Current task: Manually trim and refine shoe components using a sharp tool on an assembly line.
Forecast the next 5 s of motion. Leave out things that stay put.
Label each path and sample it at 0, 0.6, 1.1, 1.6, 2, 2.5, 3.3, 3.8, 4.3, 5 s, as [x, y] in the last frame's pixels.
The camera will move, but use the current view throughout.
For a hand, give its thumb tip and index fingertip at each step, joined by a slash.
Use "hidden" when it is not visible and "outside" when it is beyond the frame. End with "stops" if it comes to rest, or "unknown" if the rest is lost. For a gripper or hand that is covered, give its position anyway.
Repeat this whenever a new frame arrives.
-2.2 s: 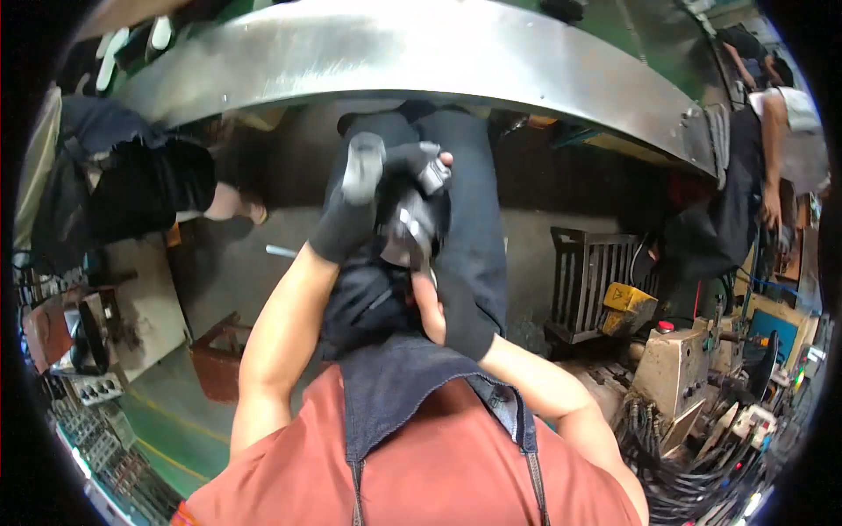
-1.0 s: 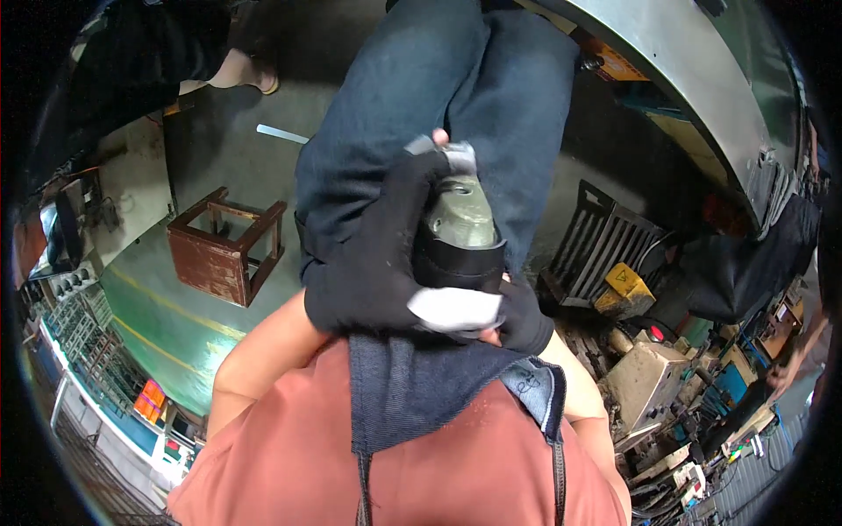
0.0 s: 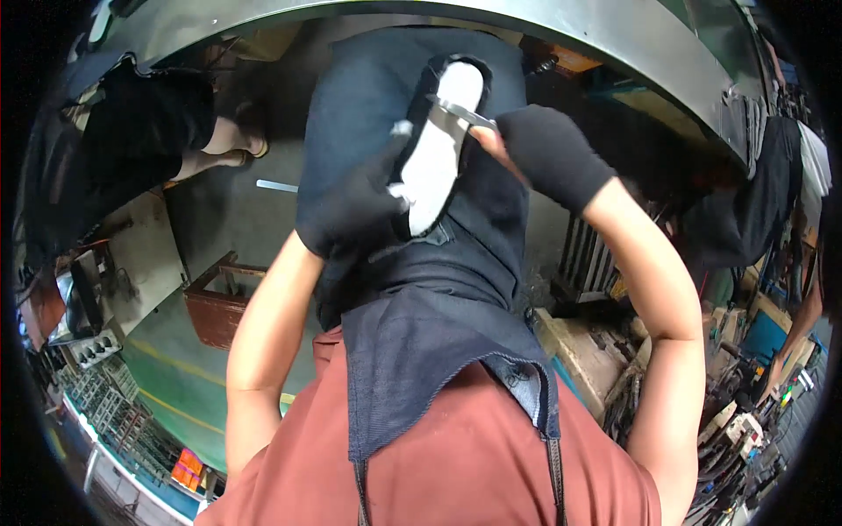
metal lasting pliers: [467, 117] [472, 117] [485, 189] [478, 207] [453, 202] [533, 203] [497, 175] [497, 167] [533, 155] [486, 176]
black shoe on a last with white insole: [441, 145] [432, 141] [436, 130] [439, 132] [443, 132] [466, 134] [447, 118] [446, 134] [464, 133] [465, 134]
left hand: [402, 175]/[403, 141] [429, 142]/[402, 101] [420, 170]/[408, 160] [423, 192]/[406, 173] [443, 220]/[400, 161] [437, 155]/[419, 113] [447, 148]/[403, 108] [418, 103]/[448, 127] [454, 123]/[440, 98] [478, 183]/[434, 95]
right hand: [474, 139]/[508, 144] [464, 146]/[476, 148] [492, 207]/[511, 230] [481, 236]/[494, 247] [466, 225]/[480, 219] [537, 229]/[530, 243] [520, 192]/[548, 182] [517, 194]/[519, 203] [555, 182]/[569, 177] [505, 205]/[529, 201]

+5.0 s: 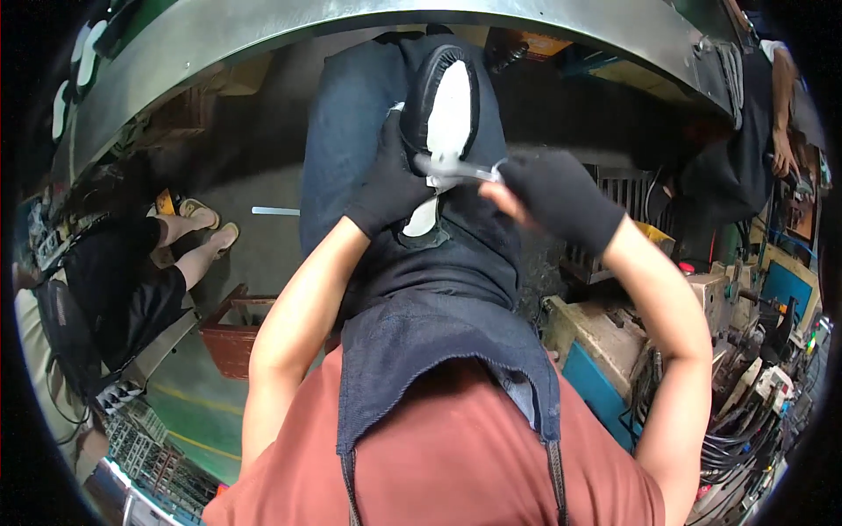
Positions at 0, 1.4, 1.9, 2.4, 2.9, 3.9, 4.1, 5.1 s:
metal lasting pliers: [463, 171] [482, 128] [485, 101] [480, 105] [520, 149] [410, 161] [431, 165] [443, 216]
black shoe on a last with white insole: [441, 134] outside outside outside outside hidden hidden hidden
black shoe on a last with white insole: hidden outside outside outside [333, 203] [394, 162] [400, 171] [443, 264]
right hand: [486, 196]/[510, 188] [480, 135]/[474, 170] [486, 108]/[481, 110] [483, 110]/[479, 100] [530, 157]/[500, 192] [422, 187]/[416, 193] [437, 182]/[430, 215] [479, 329]/[468, 297]

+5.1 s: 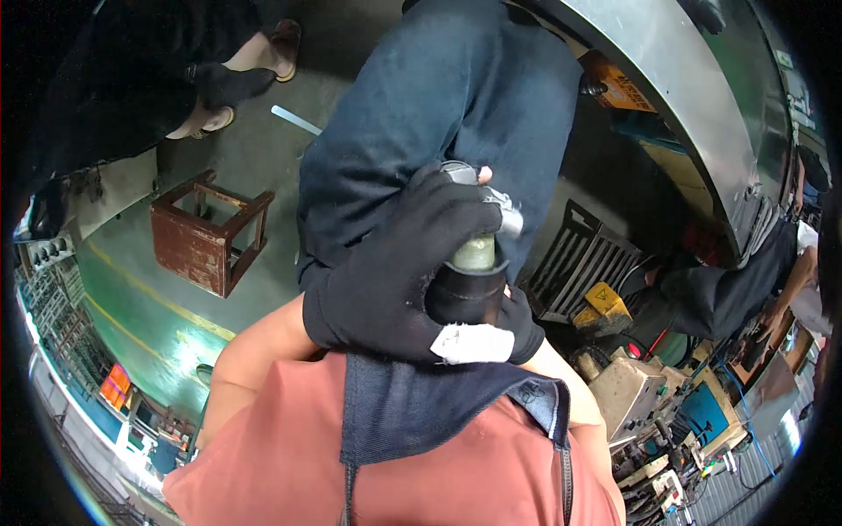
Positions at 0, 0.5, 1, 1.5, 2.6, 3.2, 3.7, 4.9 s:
metal lasting pliers: [504, 223] [494, 249] [549, 132] [519, 152] [501, 194] [514, 187] [533, 196] [470, 227]
black shoe on a last with white insole: [467, 263] [485, 174] [477, 134] [482, 131] [494, 129] [504, 121] [431, 132] [498, 105]
left hand: [480, 335]/[508, 202] [465, 125]/[475, 98] [461, 138]/[465, 92] [503, 96]/[508, 85] [466, 183]/[455, 143] [477, 189]/[453, 130] [410, 131]/[417, 42] [501, 126]/[469, 64]
right hand: [460, 334]/[463, 300] [486, 282]/[478, 246] [573, 111]/[534, 139] [534, 178]/[528, 198] [514, 224]/[521, 231] [508, 219]/[507, 225] [527, 222]/[522, 234] [494, 241]/[527, 242]

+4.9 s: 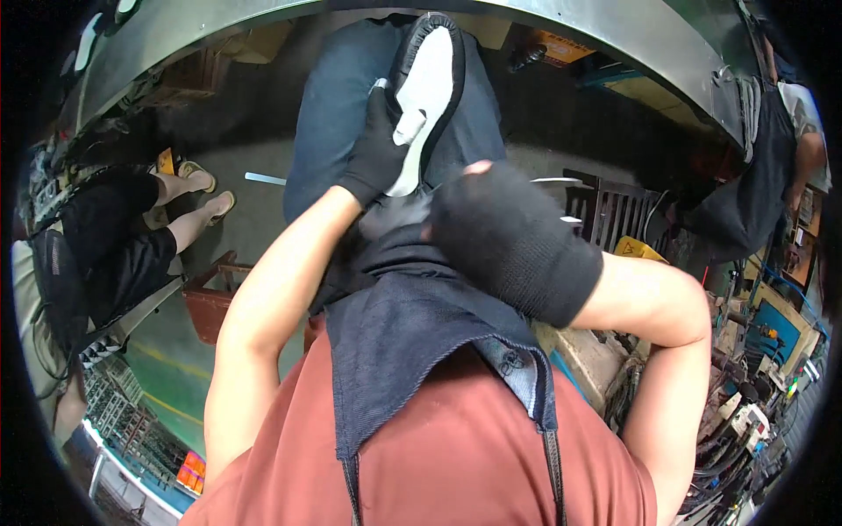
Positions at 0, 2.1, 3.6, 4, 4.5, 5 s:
metal lasting pliers: [410, 213] [487, 182] [496, 168] [429, 165] [420, 320] [439, 337]
black shoe on a last with white insole: [424, 105] [447, 82] hidden hidden hidden hidden
black shoe on a last with white insole: hidden hidden [386, 162] [400, 154] [388, 257] [408, 269]
left hand: [421, 120]/[378, 83] [468, 103]/[454, 35] [378, 98]/[375, 85] [384, 46]/[429, 74] [363, 180]/[416, 162] [399, 191]/[422, 187]
right hand: [436, 217]/[471, 209] [487, 198]/[467, 221] [507, 184]/[468, 220] [450, 168]/[407, 210] [426, 318]/[436, 292] [431, 333]/[441, 304]

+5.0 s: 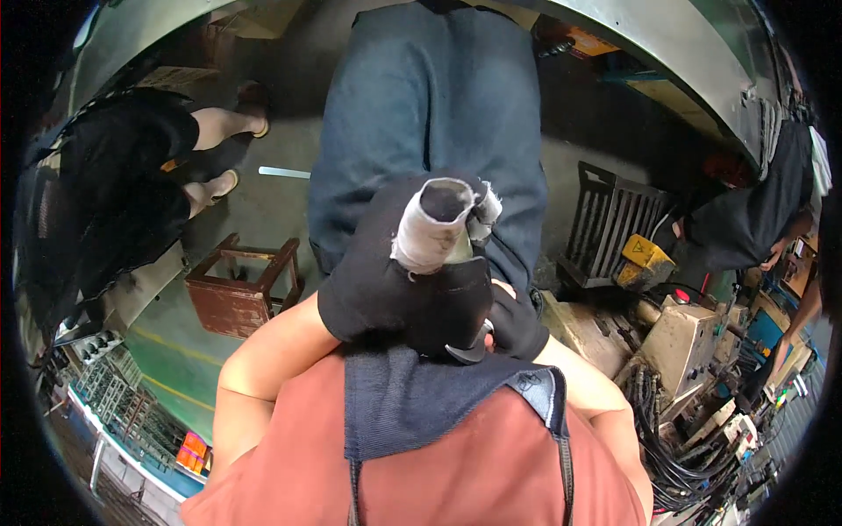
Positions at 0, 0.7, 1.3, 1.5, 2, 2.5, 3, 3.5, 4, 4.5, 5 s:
metal lasting pliers: [472, 346] [482, 351] [513, 112] [511, 120] [528, 125] [489, 201] [484, 197] [491, 169] [447, 256] [534, 184] [524, 181]
black shoe on a last with white insole: [454, 287] [453, 277] [453, 129] [468, 121] [464, 128] [457, 128] [467, 129] [466, 120] [470, 122] [376, 150] [472, 107]
left hand: [472, 224]/[488, 214] [407, 181]/[465, 177] [452, 150]/[428, 104] [466, 161]/[429, 109] [469, 103]/[430, 47] [449, 211]/[400, 153] [457, 169]/[443, 157] [462, 193]/[440, 154] [463, 204]/[416, 149] [356, 173]/[315, 104] [452, 117]/[427, 89]
right hand: [465, 342]/[475, 312] [471, 324]/[479, 295] [529, 102]/[502, 122] [519, 139]/[532, 149] [555, 149]/[576, 161] [502, 224]/[504, 233] [495, 220]/[503, 219] [505, 202]/[513, 206] [475, 256]/[487, 242] [535, 213]/[541, 226] [532, 211]/[531, 226]

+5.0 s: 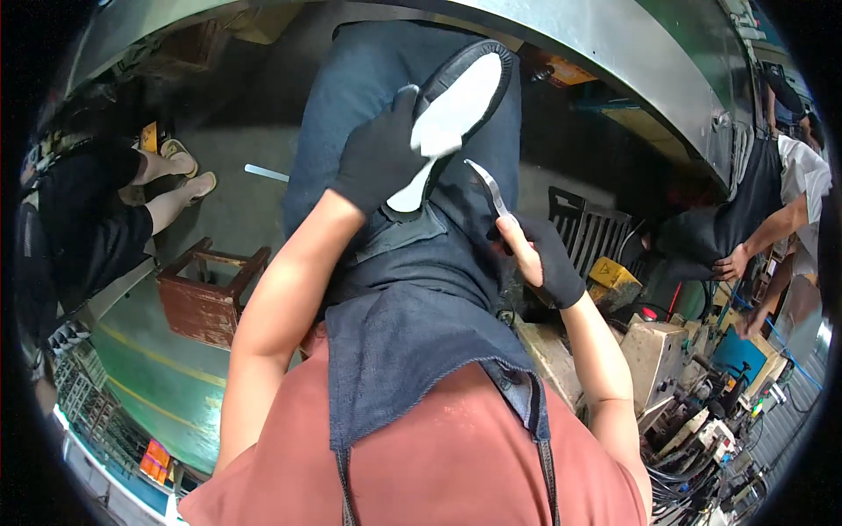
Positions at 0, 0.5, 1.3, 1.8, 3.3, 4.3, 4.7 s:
metal lasting pliers: [495, 196] [454, 175] [406, 200] [460, 134] [472, 169] [473, 146] [505, 181]
black shoe on a last with white insole: [451, 125] [461, 127] [417, 105] [428, 110] outside outside outside
black shoe on a last with white insole: hidden hidden hidden hidden outside outside [318, 118]
left hand: [431, 133]/[411, 106] [442, 187]/[408, 122] [378, 98]/[409, 102] [427, 119]/[427, 110] outside outside [263, 108]/[253, 59]
right hand: [502, 223]/[500, 239] [476, 194]/[501, 200] [436, 208]/[447, 187] [475, 162]/[499, 159] [481, 174]/[458, 205] [478, 139]/[457, 166] [517, 190]/[469, 214]

